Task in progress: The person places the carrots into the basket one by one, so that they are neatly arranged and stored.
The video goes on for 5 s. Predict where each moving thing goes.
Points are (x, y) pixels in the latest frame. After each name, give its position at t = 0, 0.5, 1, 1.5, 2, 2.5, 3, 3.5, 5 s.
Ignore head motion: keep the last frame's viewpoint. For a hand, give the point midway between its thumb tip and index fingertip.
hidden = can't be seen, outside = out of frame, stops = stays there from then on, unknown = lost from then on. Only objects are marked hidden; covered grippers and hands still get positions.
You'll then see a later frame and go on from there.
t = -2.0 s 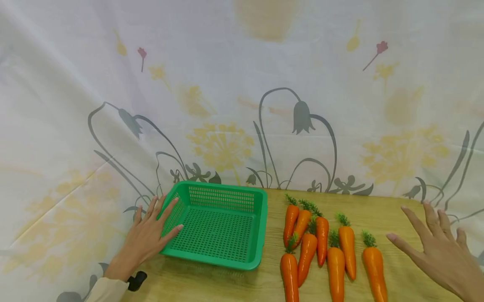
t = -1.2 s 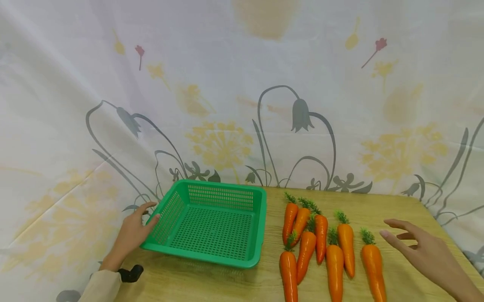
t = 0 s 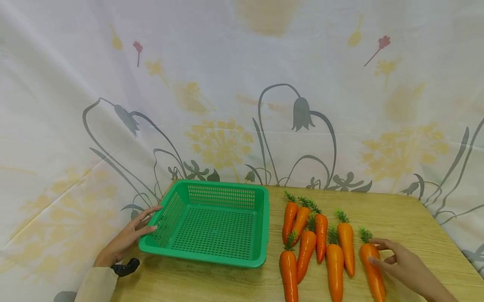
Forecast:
orange toy carrot: (371, 268) (371, 268) (372, 268) (375, 259) (361, 245) (336, 231) (299, 222) (270, 219) (197, 224)
right hand: (368, 247) (362, 246) (365, 244) (371, 234) (356, 220) (333, 207) (298, 201) (268, 198) (199, 208)

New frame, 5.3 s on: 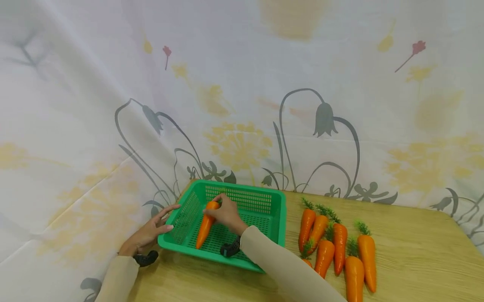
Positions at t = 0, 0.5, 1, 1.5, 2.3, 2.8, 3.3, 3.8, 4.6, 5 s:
orange toy carrot: (368, 259) (368, 259) (368, 259) (368, 259) (368, 259) (368, 259) (368, 259) (368, 259) (376, 264) (377, 264)
right hand: (210, 207) (210, 211) (206, 214) (213, 202) (273, 197) (317, 209) (349, 225) (363, 239) stops

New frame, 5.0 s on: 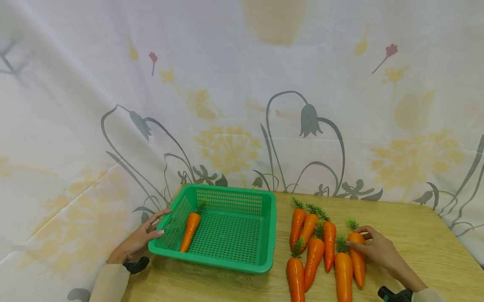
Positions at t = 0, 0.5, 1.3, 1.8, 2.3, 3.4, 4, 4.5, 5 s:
orange toy carrot: (357, 257) (366, 255) (363, 244) (348, 237) (331, 232) (281, 225) (253, 221) (231, 223) (215, 230)
right hand: (351, 235) (361, 231) (357, 220) (343, 214) (328, 209) (278, 205) (251, 202) (230, 205) (215, 214)

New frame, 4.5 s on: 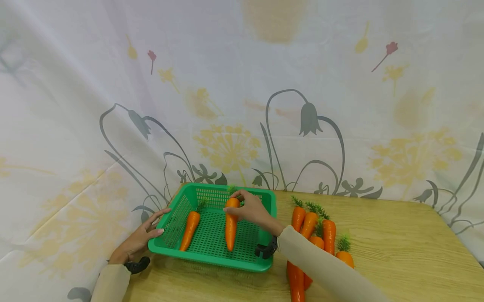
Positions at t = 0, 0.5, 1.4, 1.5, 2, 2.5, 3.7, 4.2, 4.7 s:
orange toy carrot: (231, 222) (215, 229) (203, 232) stops
right hand: (230, 204) (214, 213) (205, 218) (205, 217) (210, 210) (230, 199) (318, 216) (343, 232) (341, 241)

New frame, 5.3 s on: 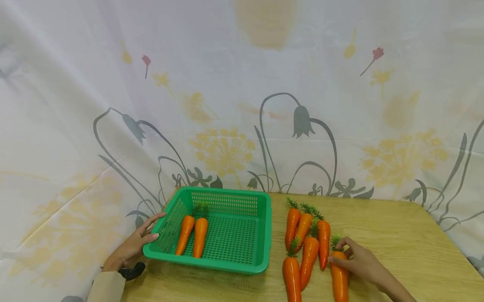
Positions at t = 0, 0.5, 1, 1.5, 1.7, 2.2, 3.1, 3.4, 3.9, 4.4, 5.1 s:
orange toy carrot: (340, 276) (339, 275) (340, 265) (331, 249) (326, 247) (312, 238) (271, 228) (258, 225) (236, 227) (221, 233) (211, 237)
right hand: (333, 251) (332, 255) (334, 241) (327, 224) (323, 222) (309, 214) (270, 206) (257, 204) (234, 208) (218, 216) (210, 221)

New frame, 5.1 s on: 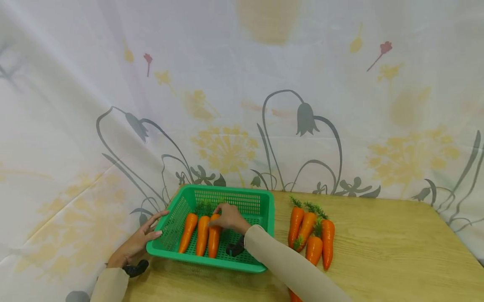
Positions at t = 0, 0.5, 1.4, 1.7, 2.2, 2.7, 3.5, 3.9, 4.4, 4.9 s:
orange toy carrot: (327, 242) (327, 242) (327, 242) (327, 242) (327, 242) (327, 242) (333, 244) (334, 244) (339, 245) (344, 243)
right hand: (213, 220) (217, 213) (256, 199) (272, 201) (294, 216) (310, 233) (326, 227) (324, 225) (331, 224) (338, 219)

